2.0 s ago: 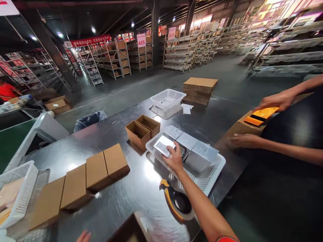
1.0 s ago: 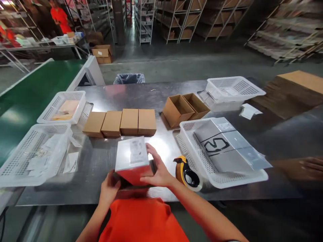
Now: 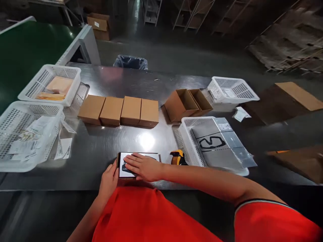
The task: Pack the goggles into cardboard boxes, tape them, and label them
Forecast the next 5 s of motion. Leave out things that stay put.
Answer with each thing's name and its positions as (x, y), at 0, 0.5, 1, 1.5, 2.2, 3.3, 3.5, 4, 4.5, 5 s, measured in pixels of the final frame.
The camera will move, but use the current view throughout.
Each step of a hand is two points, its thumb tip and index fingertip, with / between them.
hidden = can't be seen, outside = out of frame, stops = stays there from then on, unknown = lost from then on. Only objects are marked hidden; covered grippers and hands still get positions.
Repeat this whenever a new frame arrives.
silver goggles package: (139, 165) (137, 167) (122, 169) (123, 168) hidden hidden hidden hidden hidden hidden
small brown cardboard box: (138, 172) (141, 169) (118, 171) (119, 170) (123, 170) (122, 171) (121, 174) (117, 166) (111, 170) (117, 169)
yellow tape dispenser: (178, 159) (178, 159) (178, 159) (178, 159) (178, 159) (178, 165) (144, 168) (131, 173) stops
left hand: (117, 168)/(120, 160) (119, 167)/(121, 158) (97, 171)/(99, 163) (113, 166)/(103, 149) (113, 178)/(115, 162) (110, 182)/(119, 171) (112, 185)/(118, 168) (107, 165)/(112, 170) unknown
right hand: (136, 179)/(125, 166) (134, 170)/(125, 168) (141, 173)/(140, 151) (131, 170)/(137, 151) (134, 168)/(138, 155) (181, 172)/(180, 170) (161, 168)/(155, 172) (141, 168)/(142, 175) (129, 167)/(137, 174) (127, 166)/(135, 174)

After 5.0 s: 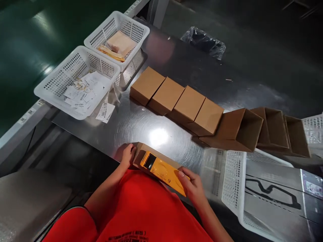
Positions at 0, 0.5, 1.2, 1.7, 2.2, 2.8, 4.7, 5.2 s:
silver goggles package: (280, 223) (280, 223) (280, 223) (280, 223) (280, 223) (280, 223) (226, 197) (225, 224)
small brown cardboard box: (151, 160) (153, 159) (165, 169) (170, 170) (248, 220) (165, 144) (143, 118) (143, 118)
yellow tape dispenser: (163, 172) (163, 171) (215, 199) (191, 181) (260, 193) (227, 196) stops
left hand: (135, 147)/(135, 151) (136, 165)/(137, 147) (143, 169)/(149, 146) (169, 179)/(175, 160) (200, 208)/(229, 187) (164, 162)/(177, 155) outside/(281, 195) outside/(261, 207)
right hand: (178, 171)/(179, 181) (179, 171)/(179, 180) (218, 194)/(224, 205) (190, 172)/(187, 174) (233, 176)/(232, 186) (213, 186)/(217, 182) outside/(252, 225) unknown

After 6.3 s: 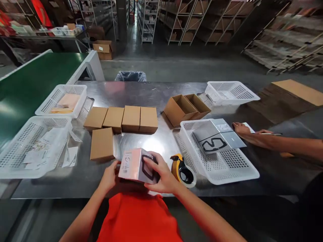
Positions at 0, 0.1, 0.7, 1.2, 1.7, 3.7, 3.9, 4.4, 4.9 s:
silver goggles package: (138, 167) (148, 173) (145, 173) (144, 173) (132, 181) hidden hidden hidden hidden
small brown cardboard box: (126, 183) (137, 182) (146, 180) (145, 177) (131, 183) (129, 191) (136, 176) (130, 173) (120, 176)
yellow tape dispenser: (183, 171) (183, 171) (183, 171) (183, 171) (183, 171) (143, 177) (138, 179) (137, 180) (131, 180)
left hand: (122, 172)/(123, 164) (125, 172)/(127, 166) (126, 173)/(129, 165) (126, 172)/(130, 163) (121, 177)/(117, 162) (123, 193)/(128, 175) (124, 194)/(127, 176) (120, 170)/(118, 178) (105, 173)/(104, 178)
right hand: (145, 186)/(142, 160) (143, 188)/(135, 167) (146, 185)/(134, 180) (140, 180)/(134, 180) (144, 181)/(146, 162) (161, 173)/(159, 185) (148, 175)/(153, 184) (148, 174)/(155, 183) (138, 172)/(149, 182)

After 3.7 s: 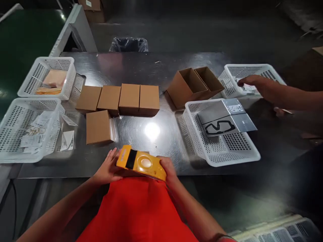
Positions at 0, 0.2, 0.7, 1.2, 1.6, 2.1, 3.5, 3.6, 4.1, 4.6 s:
small brown cardboard box: (129, 172) (135, 159) (128, 158) (118, 161) (121, 161) (123, 161) (166, 165) (172, 166) (138, 130) (128, 127)
yellow tape dispenser: (141, 163) (136, 165) (136, 166) (131, 166) (134, 165) (134, 166) (193, 140) (197, 139) (176, 147) (181, 150)
left hand: (122, 175)/(127, 159) (123, 176)/(126, 160) (118, 156)/(116, 163) (104, 156)/(104, 160) (115, 158)/(116, 158) (122, 177)/(112, 153) (155, 178)/(158, 150) (156, 179)/(157, 145) (125, 151)/(132, 147) (142, 140)/(143, 137)
right hand: (161, 159)/(158, 169) (147, 161)/(152, 169) (147, 160)/(154, 168) (136, 158)/(147, 166) stops

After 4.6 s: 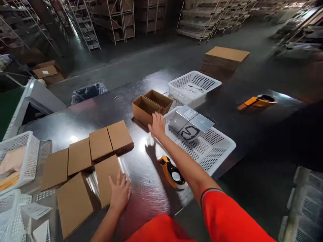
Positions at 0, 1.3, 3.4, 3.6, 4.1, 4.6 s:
silver goggles package: (195, 128) (195, 128) outside (130, 233) (136, 218) (135, 224)
small brown cardboard box: (110, 179) (99, 184) stops
small brown cardboard box: (146, 112) (121, 227) hidden (110, 235) (138, 228) (138, 235)
left hand: (130, 187)/(130, 182) (97, 234)/(86, 219) unknown
right hand: (150, 127)/(152, 118) (190, 131)/(207, 120) outside outside outside outside

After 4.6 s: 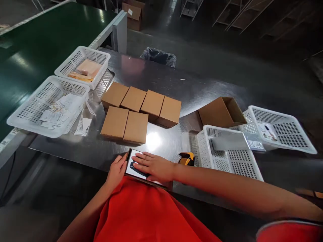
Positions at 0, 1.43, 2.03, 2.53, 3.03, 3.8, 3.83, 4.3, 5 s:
silver goggles package: (146, 167) (134, 164) hidden hidden hidden hidden hidden hidden hidden
small brown cardboard box: (145, 174) (134, 167) (138, 166) (137, 166) (138, 166) (136, 162) (137, 162) (135, 164) (133, 163)
yellow tape dispenser: (187, 160) (187, 160) (187, 160) (187, 160) (190, 165) (144, 170) (144, 170) (142, 169) (140, 169)
right hand: (147, 180)/(133, 166) (146, 171)/(151, 152) (154, 163)/(150, 165) (146, 166)/(152, 154) (182, 168)/(184, 169) (160, 169)/(158, 176) (159, 169)/(157, 176) (152, 166)/(156, 175) (143, 164)/(150, 173)

